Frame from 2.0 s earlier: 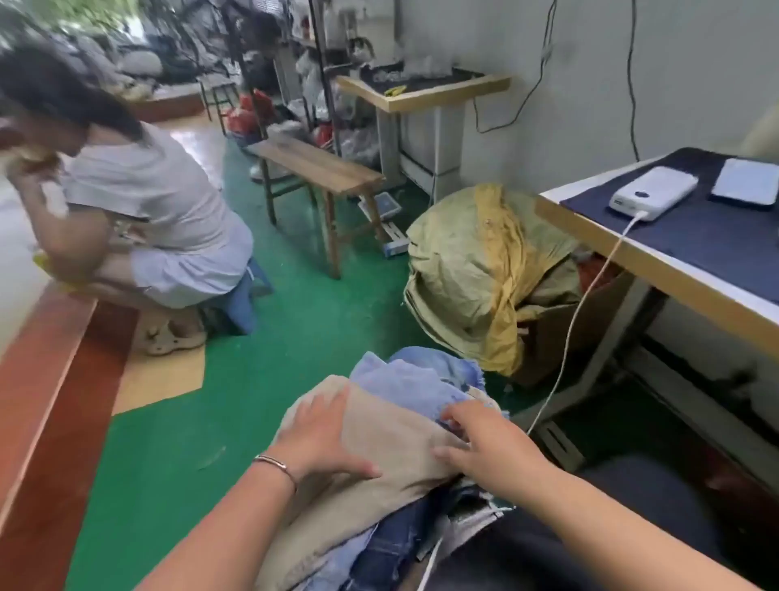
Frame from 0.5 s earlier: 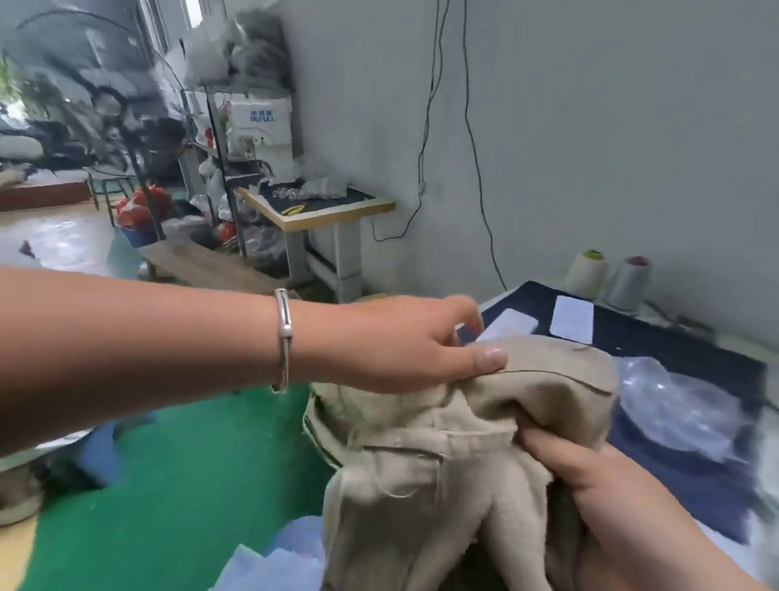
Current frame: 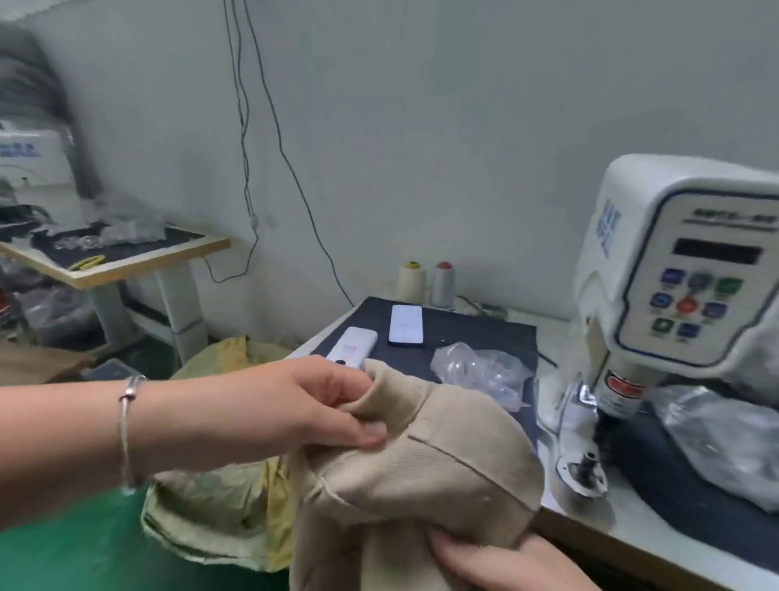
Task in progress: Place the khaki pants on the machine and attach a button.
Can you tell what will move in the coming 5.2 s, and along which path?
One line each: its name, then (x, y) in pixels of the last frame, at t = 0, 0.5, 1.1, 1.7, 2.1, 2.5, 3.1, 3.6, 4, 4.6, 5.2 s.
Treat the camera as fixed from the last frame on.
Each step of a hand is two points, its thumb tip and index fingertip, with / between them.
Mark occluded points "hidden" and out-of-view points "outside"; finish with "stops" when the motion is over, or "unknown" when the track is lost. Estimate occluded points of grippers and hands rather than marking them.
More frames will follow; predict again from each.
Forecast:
khaki pants: (414, 487) outside outside outside outside outside (441, 457) (465, 474) (460, 498) (458, 506) (455, 507)
left hand: (386, 443)/(395, 444) outside outside (682, 555)/(661, 573) (650, 575)/(598, 584) (597, 587)/(595, 538) (456, 386)/(455, 378) (500, 428)/(478, 437) (497, 428)/(488, 442) stops

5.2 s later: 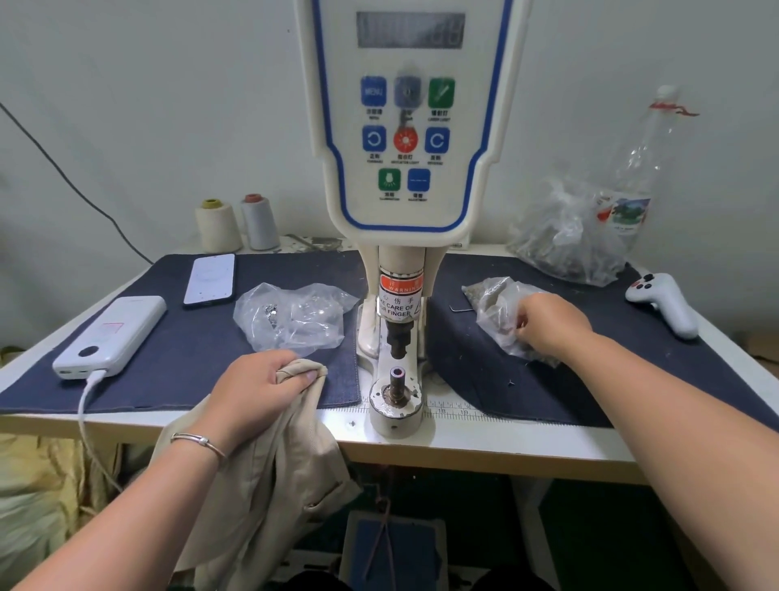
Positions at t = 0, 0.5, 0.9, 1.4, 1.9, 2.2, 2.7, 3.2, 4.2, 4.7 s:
khaki pants: (268, 481) (268, 481) (270, 481) (270, 484) (268, 486) (268, 486) (267, 489) (265, 482) (261, 447) (259, 450)
small metal button cap: hidden hidden (536, 323) (436, 356) (406, 356) (404, 351) (402, 356) hidden hidden hidden
left hand: (311, 370)/(303, 387) (312, 368)/(303, 388) (312, 369)/(300, 389) (311, 369)/(300, 390) (312, 368)/(306, 385) (312, 368)/(307, 385) (312, 367)/(297, 385) (315, 360)/(285, 388) (227, 343)/(233, 369) (232, 342)/(226, 370)
right hand: (524, 330)/(522, 331) (534, 327)/(526, 333) (539, 328)/(537, 321) (430, 360)/(428, 367) (398, 362)/(406, 369) (395, 357)/(397, 365) (400, 360)/(391, 361) (411, 374)/(389, 366) (282, 317)/(281, 310) (287, 316)/(293, 300)

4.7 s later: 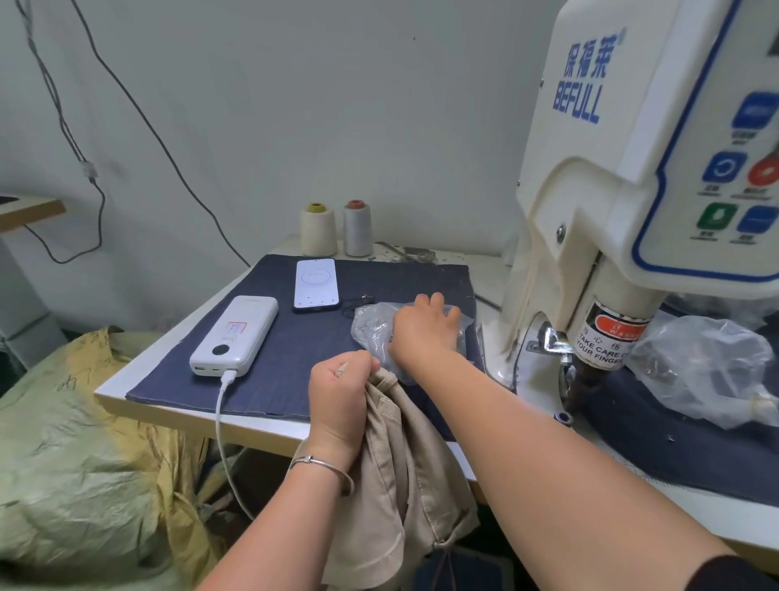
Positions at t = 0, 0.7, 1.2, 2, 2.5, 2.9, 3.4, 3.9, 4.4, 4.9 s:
khaki pants: (402, 481) (404, 483) (400, 486) (443, 510) (436, 512) (430, 512) (434, 514) (441, 524) stops
small metal button tack: hidden hidden hidden hidden (664, 440) (658, 438) (675, 426) (607, 431) (580, 412) (579, 417)
left hand: (372, 360)/(364, 389) (375, 359)/(366, 391) (375, 358)/(371, 386) (450, 387)/(420, 396) (447, 385)/(416, 397) (447, 386)/(423, 400) (447, 385)/(415, 401) (450, 387)/(425, 400) stops
right hand: (402, 331)/(405, 315) (401, 328)/(399, 315) (417, 315)/(412, 319) (681, 430)/(668, 422) (668, 432)/(651, 426) (645, 434)/(645, 421) (659, 419)/(667, 424) (594, 429)/(596, 434) (562, 402)/(574, 404) (561, 410)/(571, 410)

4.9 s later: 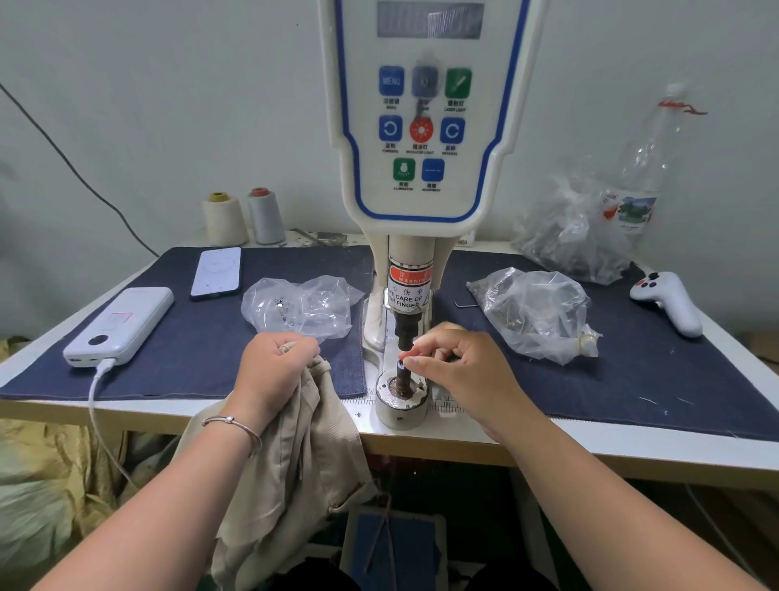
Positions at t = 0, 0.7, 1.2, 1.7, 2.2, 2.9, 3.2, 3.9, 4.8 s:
khaki pants: (298, 469) (304, 492) (407, 540) (423, 531) (401, 498) (401, 440) (400, 443) stops
left hand: (315, 348)/(282, 364) (339, 387)/(314, 411) (369, 428)/(365, 410) (373, 425)/(407, 409) (366, 393)/(365, 434) (374, 342)/(351, 379) (378, 340)/(352, 377) (375, 347)/(364, 355) (372, 355)/(358, 360)
right hand: (402, 358)/(402, 355) (394, 467)/(396, 417) (491, 524)/(431, 476) (486, 422)/(458, 426) (455, 380)/(447, 415) (455, 337)/(481, 361) (455, 341)/(473, 368) (451, 345)/(468, 368) (455, 350)/(464, 362)

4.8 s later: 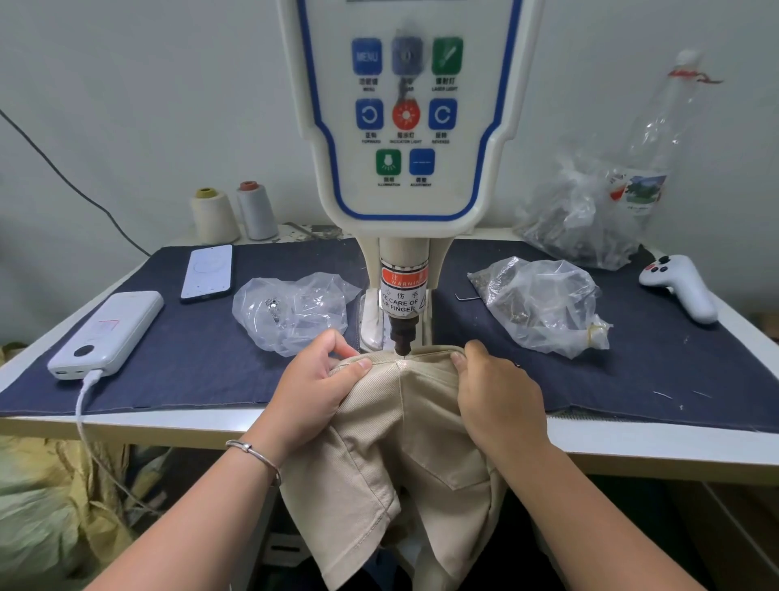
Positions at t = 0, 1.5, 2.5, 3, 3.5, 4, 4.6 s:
khaki pants: (396, 451) (398, 461) (352, 537) (409, 566) outside (379, 534) (333, 467)
small metal button cap: hidden (401, 365) (289, 445) hidden hidden hidden hidden
left hand: (369, 359)/(354, 363) (367, 349)/(358, 362) (238, 395)/(272, 397) (374, 546)/(403, 435) (382, 532)/(417, 499) (360, 433)/(378, 424) (323, 347)/(334, 357)
right hand: (456, 348)/(466, 360) (464, 343)/(473, 364) (451, 487)/(467, 491) (422, 380)/(394, 396) (493, 576)/(462, 505) (445, 420)/(453, 403) (541, 312)/(533, 312)

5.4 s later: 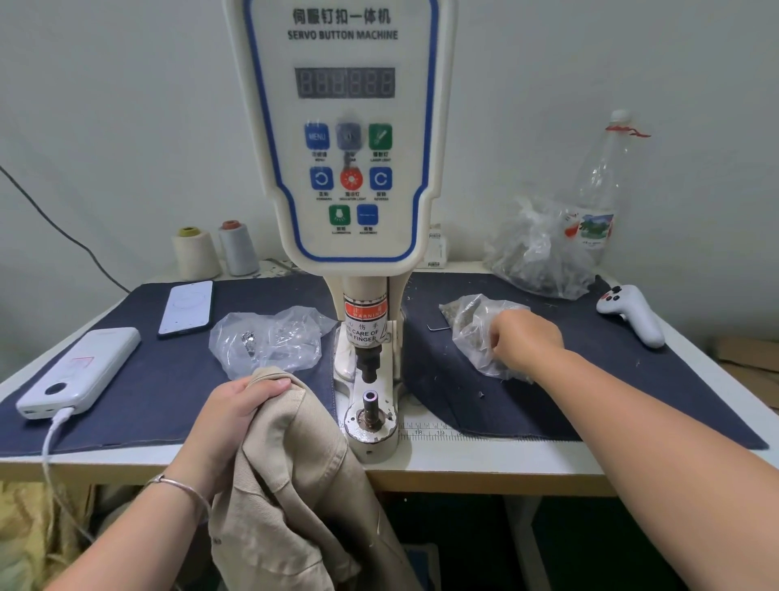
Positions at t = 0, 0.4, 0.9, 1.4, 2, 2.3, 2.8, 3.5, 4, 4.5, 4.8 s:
khaki pants: (304, 494) (301, 492) (300, 498) (306, 505) (306, 510) stops
small metal button cap: hidden hidden hidden (404, 379) (374, 382) (372, 382) (372, 382) hidden hidden hidden hidden
right hand: (500, 352)/(502, 337) (501, 352)/(508, 332) (507, 348)/(511, 337) (407, 385)/(401, 387) (367, 389)/(371, 393) (369, 388)/(373, 389) (372, 390)/(369, 384) (437, 388)/(430, 385) (479, 394)/(479, 387) (476, 391)/(469, 390) (475, 394)/(473, 390)

